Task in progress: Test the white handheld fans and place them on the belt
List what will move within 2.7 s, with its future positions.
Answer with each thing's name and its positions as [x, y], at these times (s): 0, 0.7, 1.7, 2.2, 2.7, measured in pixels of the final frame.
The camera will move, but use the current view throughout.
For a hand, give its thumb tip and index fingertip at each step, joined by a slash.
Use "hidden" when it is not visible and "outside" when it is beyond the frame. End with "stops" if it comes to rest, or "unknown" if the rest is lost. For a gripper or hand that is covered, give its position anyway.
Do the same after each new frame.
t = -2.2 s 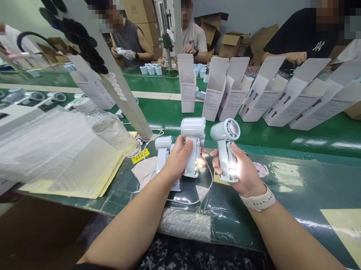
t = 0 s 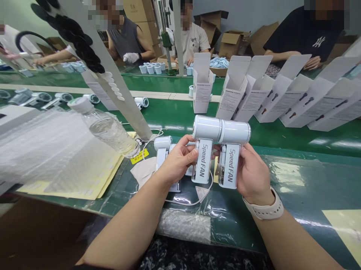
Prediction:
white handheld fan: [204, 147] [171, 175] [194, 162] [194, 162] hidden
white handheld fan: [231, 151] [241, 181] [227, 164] [218, 161] hidden
left hand: [200, 151]/[198, 143] [200, 170]/[203, 168] [199, 154]/[206, 164] [180, 140]/[207, 151] [197, 148]/[192, 135]
right hand: [234, 142]/[228, 135] [242, 177]/[243, 162] [216, 158]/[226, 141] [219, 149]/[220, 139] unknown

